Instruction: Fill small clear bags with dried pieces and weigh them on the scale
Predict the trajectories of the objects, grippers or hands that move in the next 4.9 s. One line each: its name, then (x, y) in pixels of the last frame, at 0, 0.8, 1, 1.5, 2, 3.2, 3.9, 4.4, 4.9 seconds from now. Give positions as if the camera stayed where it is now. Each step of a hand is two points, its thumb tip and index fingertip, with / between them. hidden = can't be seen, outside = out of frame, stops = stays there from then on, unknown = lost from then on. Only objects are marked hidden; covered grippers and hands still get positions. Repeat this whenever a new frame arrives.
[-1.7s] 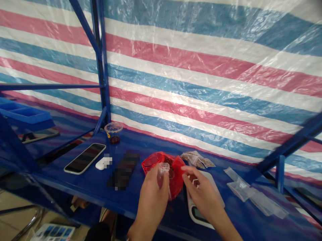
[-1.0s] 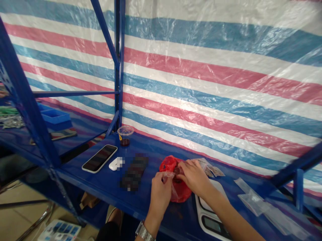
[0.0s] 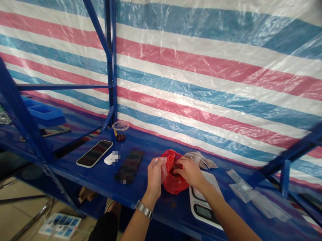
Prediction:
small clear zip bag: (166, 167) (170, 164) (174, 168) (174, 171) (165, 170) (168, 167) (159, 171) (158, 172) (161, 172)
small clear scoop cup: (178, 167) (180, 162) (181, 167) (178, 167) (178, 162) (174, 164) (180, 169) (175, 182) (178, 176)
right hand: (174, 169)/(174, 168) (182, 164)/(179, 159) (180, 171)/(176, 164) (184, 169)/(173, 164) (185, 166)/(176, 159) (182, 165)/(172, 162) (187, 174)/(176, 168) (182, 188)/(172, 183) (186, 183)/(176, 174)

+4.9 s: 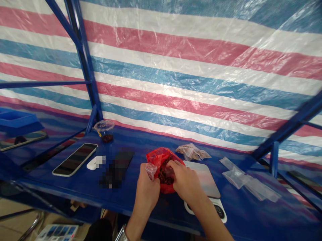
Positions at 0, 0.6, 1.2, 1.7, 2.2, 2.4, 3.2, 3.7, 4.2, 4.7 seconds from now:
small clear scoop cup: (170, 172) (165, 165) (158, 165) (169, 168) (172, 172) (172, 172) (162, 171) (159, 167) (161, 163) (167, 167)
left hand: (154, 179)/(153, 168) (152, 168)/(153, 170) (155, 169)/(158, 167) (154, 176)/(155, 174) (149, 176)/(152, 171) (152, 179)/(153, 176) (150, 168)/(151, 170) (153, 172)/(157, 168) (153, 170)/(155, 170) (150, 170)/(152, 171)
right hand: (178, 179)/(168, 171) (169, 170)/(166, 165) (167, 166)/(158, 168) (176, 171)/(169, 168) (180, 176)/(170, 172) (183, 176)/(171, 173) (169, 175)/(159, 168) (168, 167)/(156, 166) (166, 167)/(159, 160) (174, 169)/(165, 163)

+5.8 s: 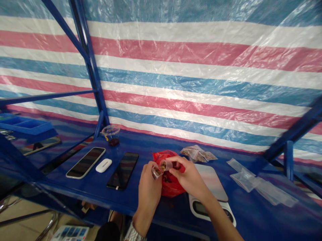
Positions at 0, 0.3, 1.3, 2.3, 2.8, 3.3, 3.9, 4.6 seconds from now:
small clear zip bag: (156, 172) (157, 172) (153, 167) (196, 168) (204, 180) stops
small clear scoop cup: (166, 165) (162, 167) (172, 169) (176, 162) stops
left hand: (159, 170)/(160, 172) (159, 170)/(161, 169) (154, 167)/(152, 160) (176, 180)/(169, 158) (175, 186)/(183, 183) (174, 176)/(178, 171) (174, 176)/(179, 175) (172, 176)/(179, 176)
right hand: (171, 169)/(165, 163) (171, 165)/(160, 165) (177, 167)/(168, 160) (206, 160)/(205, 163) (219, 165)/(214, 163) (229, 167)/(220, 166) (228, 167)/(220, 166) (232, 171)/(224, 169)

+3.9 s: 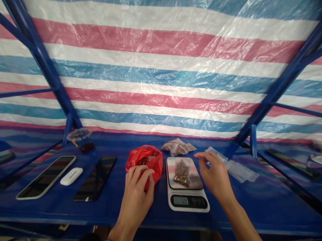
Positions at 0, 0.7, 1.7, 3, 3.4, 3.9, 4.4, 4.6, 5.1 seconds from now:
small clear zip bag: (182, 173) (182, 173) (182, 173) (182, 173) (182, 173) (174, 172) (164, 177) (161, 177) (157, 175)
left hand: (149, 176)/(154, 173) (147, 176)/(153, 174) (143, 176)/(150, 174) (145, 176)/(152, 174) (145, 175)/(151, 174) (156, 178)/(161, 172) (161, 175)/(163, 166) (160, 173)/(162, 166) (154, 169)/(158, 167)
right hand: (201, 157)/(195, 157) (205, 160)/(199, 159) (198, 159)/(191, 159) (191, 157)/(186, 156) (188, 159)/(185, 159) (182, 158)/(179, 162) (173, 164)/(169, 161) (171, 163)/(170, 157) (162, 160)/(159, 153)

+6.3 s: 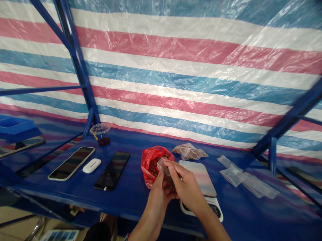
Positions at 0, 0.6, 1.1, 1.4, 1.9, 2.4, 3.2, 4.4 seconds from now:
small clear zip bag: (167, 173) (163, 170) (166, 170) (167, 172) (166, 174) (167, 175) (170, 176) (193, 174)
left hand: (165, 167)/(171, 167) (162, 165)/(168, 162) (165, 172)/(163, 161) (165, 173)/(166, 163) (165, 170)/(166, 166) (165, 170)/(167, 167) (166, 170)/(167, 170) (153, 163)/(158, 167)
right hand: (169, 165)/(161, 163) (166, 166)/(160, 164) (173, 162)/(171, 163) (175, 164)/(171, 166) (171, 165)/(168, 168) (169, 166)/(167, 170) (167, 167)/(169, 174) (205, 162)/(203, 157)

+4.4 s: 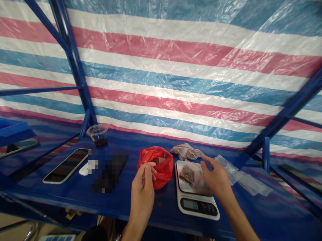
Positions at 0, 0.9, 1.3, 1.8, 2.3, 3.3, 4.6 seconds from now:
small clear zip bag: (190, 174) (190, 174) (188, 173) (198, 151) (192, 152) stops
small clear zip bag: (232, 175) (232, 175) (232, 175) (232, 175) (232, 175) (176, 164) (139, 170)
left hand: (151, 164)/(155, 167) (159, 165)/(162, 170) (158, 167)/(161, 171) (170, 180)/(177, 177) (166, 177)/(173, 175) (173, 175)/(172, 167) (146, 166)/(145, 164)
right hand: (202, 162)/(200, 157) (202, 164)/(197, 161) (198, 164)/(197, 165) (210, 151)/(206, 154) (216, 160)/(210, 154) (170, 166)/(168, 166) (173, 169)/(167, 166)

